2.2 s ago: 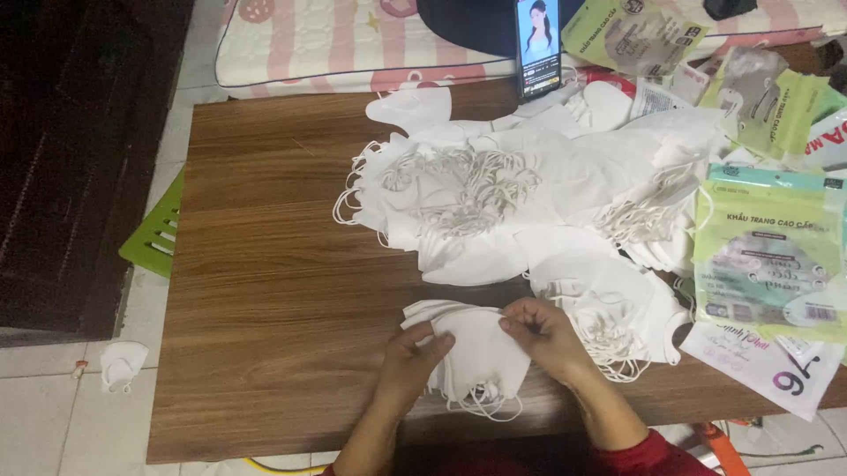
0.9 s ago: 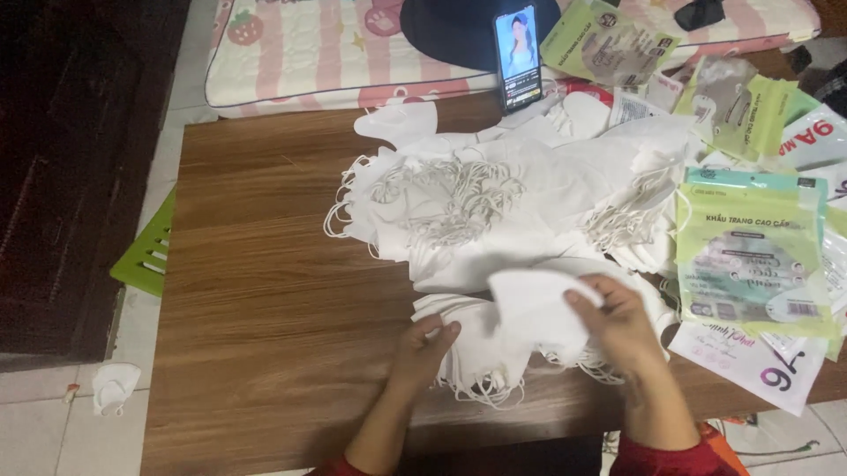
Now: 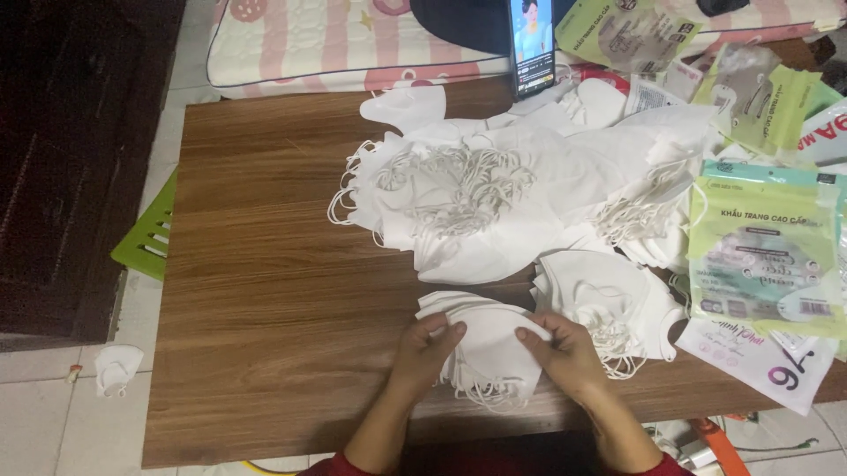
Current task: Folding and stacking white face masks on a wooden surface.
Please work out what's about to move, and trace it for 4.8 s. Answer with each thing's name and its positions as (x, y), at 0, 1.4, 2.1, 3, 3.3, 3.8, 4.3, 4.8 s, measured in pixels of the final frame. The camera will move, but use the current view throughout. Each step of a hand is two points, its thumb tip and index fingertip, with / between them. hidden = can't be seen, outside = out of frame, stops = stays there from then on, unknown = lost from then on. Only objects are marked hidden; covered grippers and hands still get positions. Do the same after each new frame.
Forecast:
stack of white face masks: (486, 346) (661, 262) (556, 315) (488, 340) (488, 345) (475, 328) (447, 346) (453, 355)
small bunch of white masks: hidden (552, 270) (511, 253) stops
left hand: (459, 332)/(454, 322) (523, 240)/(510, 230) (494, 283)/(502, 279) (457, 318)/(462, 298) (465, 344)/(463, 302) (438, 343)/(425, 291) (414, 308)/(441, 307) (411, 316)/(447, 310)
right hand: (522, 337)/(517, 326) (696, 274)/(710, 273) (606, 308)/(610, 291) (512, 329)/(533, 284) (506, 337)/(508, 311) (497, 328)/(501, 305) (480, 371)/(479, 333) (485, 351)/(493, 301)

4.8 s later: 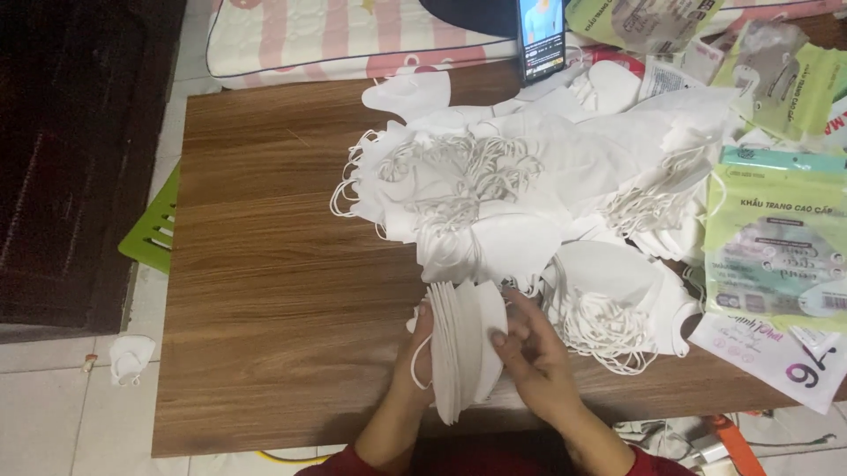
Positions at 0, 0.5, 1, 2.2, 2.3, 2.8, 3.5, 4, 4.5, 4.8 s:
stack of white face masks: (462, 346) (462, 349) (463, 349) (465, 355) (465, 355) (469, 362) (470, 367) stops
left hand: (419, 307)/(456, 300) (425, 309)/(457, 309) (423, 308)/(458, 316) (432, 318)/(453, 314) (431, 317)/(452, 314) (443, 326)/(449, 315) (449, 333)/(448, 316) (452, 334)/(449, 313) (451, 337)/(451, 316) (450, 337)/(448, 320)
right hand: (495, 343)/(502, 291) (493, 351)/(485, 326) (485, 354)/(486, 322) (488, 356)/(485, 324) (495, 351)/(494, 313) (497, 351)/(486, 327) (499, 347)/(488, 329) (500, 354)/(490, 327) (499, 358)/(491, 325) (507, 345)/(493, 310)

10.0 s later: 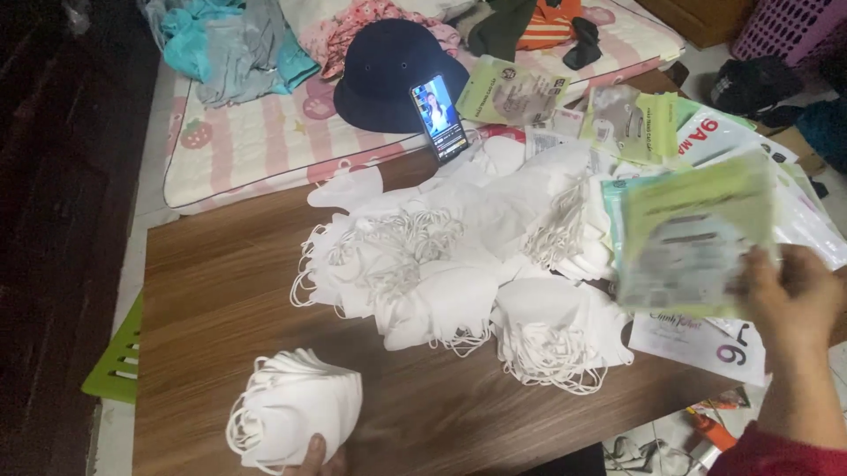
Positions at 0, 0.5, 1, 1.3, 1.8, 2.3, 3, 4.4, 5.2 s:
stack of white face masks: hidden hidden (304, 437) (429, 390) (459, 385) (360, 417) (370, 418) (346, 420) hidden
light green mask pouch: (696, 238) (377, 355) (332, 381) (303, 413) (302, 416) (305, 437) (310, 432) (358, 416) (237, 401)
right hand: (762, 259)/(767, 257) (409, 408)/(406, 395) outside (437, 404)/(436, 383) (468, 396)/(471, 369) (379, 417)/(361, 398) (378, 418)/(367, 402) outside (408, 402)/(395, 385)

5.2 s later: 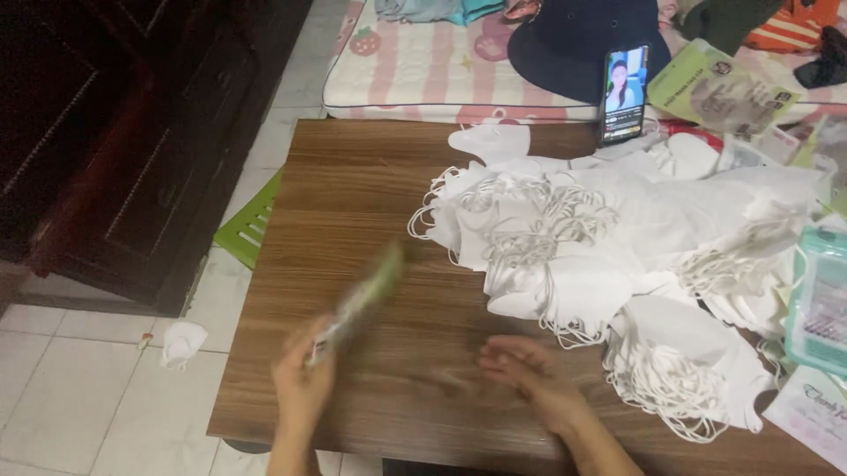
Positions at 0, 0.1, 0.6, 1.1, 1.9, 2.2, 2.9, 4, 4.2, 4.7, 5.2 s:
light green mask pouch: (357, 304) (329, 261) (329, 252) stops
white face mask: hidden hidden hidden (576, 270) (525, 385) (521, 387) (509, 374) (524, 393) (528, 394) (518, 386) (509, 377)
white face mask: hidden hidden hidden hidden (586, 261) (574, 263) (575, 283) (538, 392) (537, 393) hidden hidden
white face mask: hidden hidden hidden hidden hidden hidden hidden (584, 277) (584, 277) (565, 267) (568, 291)
left hand: (343, 344)/(336, 321) (327, 309)/(325, 280) (387, 324)/(394, 268) (528, 405)/(545, 379) (491, 367)/(503, 359) (487, 368)/(499, 359) (480, 364)/(488, 353) (505, 371)/(516, 357) (506, 372)/(515, 359) (489, 365)/(499, 355) (478, 362)/(484, 352)
right hand: (500, 363)/(489, 343) (513, 357)/(502, 339) (592, 317)/(587, 291) (579, 271)/(589, 247) (578, 290)/(586, 265) (567, 279)/(587, 250) (585, 301)/(595, 282) (545, 373)/(542, 365) (542, 371)/(538, 363) (573, 272)/(583, 242) (593, 289)/(598, 278)

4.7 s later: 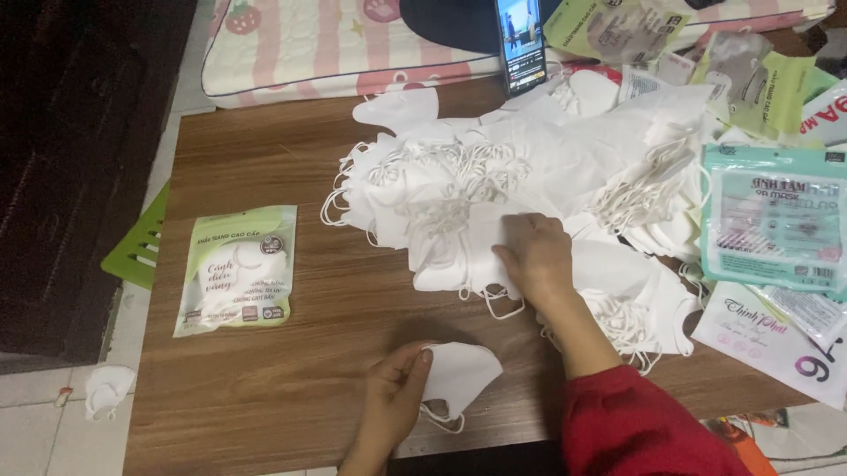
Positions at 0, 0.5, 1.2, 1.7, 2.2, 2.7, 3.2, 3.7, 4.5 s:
white face mask: (459, 374) (451, 367) (460, 373) (461, 372) (457, 370) (439, 365) (461, 375) stops
white face mask: (494, 247) (493, 272) (473, 372) hidden hidden hidden hidden hidden hidden
white face mask: hidden hidden (504, 254) (504, 254) (490, 254) (500, 358) (471, 377) hidden hidden
left hand: (428, 359)/(438, 347) (418, 358)/(424, 346) (427, 350)/(438, 340) (432, 357)/(437, 342) (424, 356)/(430, 343) stops
right hand: (500, 251)/(506, 220) (514, 266)/(518, 254) (479, 343)/(476, 339) (486, 325)/(480, 312) (496, 256)/(497, 236) (504, 329)/(499, 322) (477, 351)/(472, 347) (479, 328)/(477, 319) (494, 244)/(502, 217)

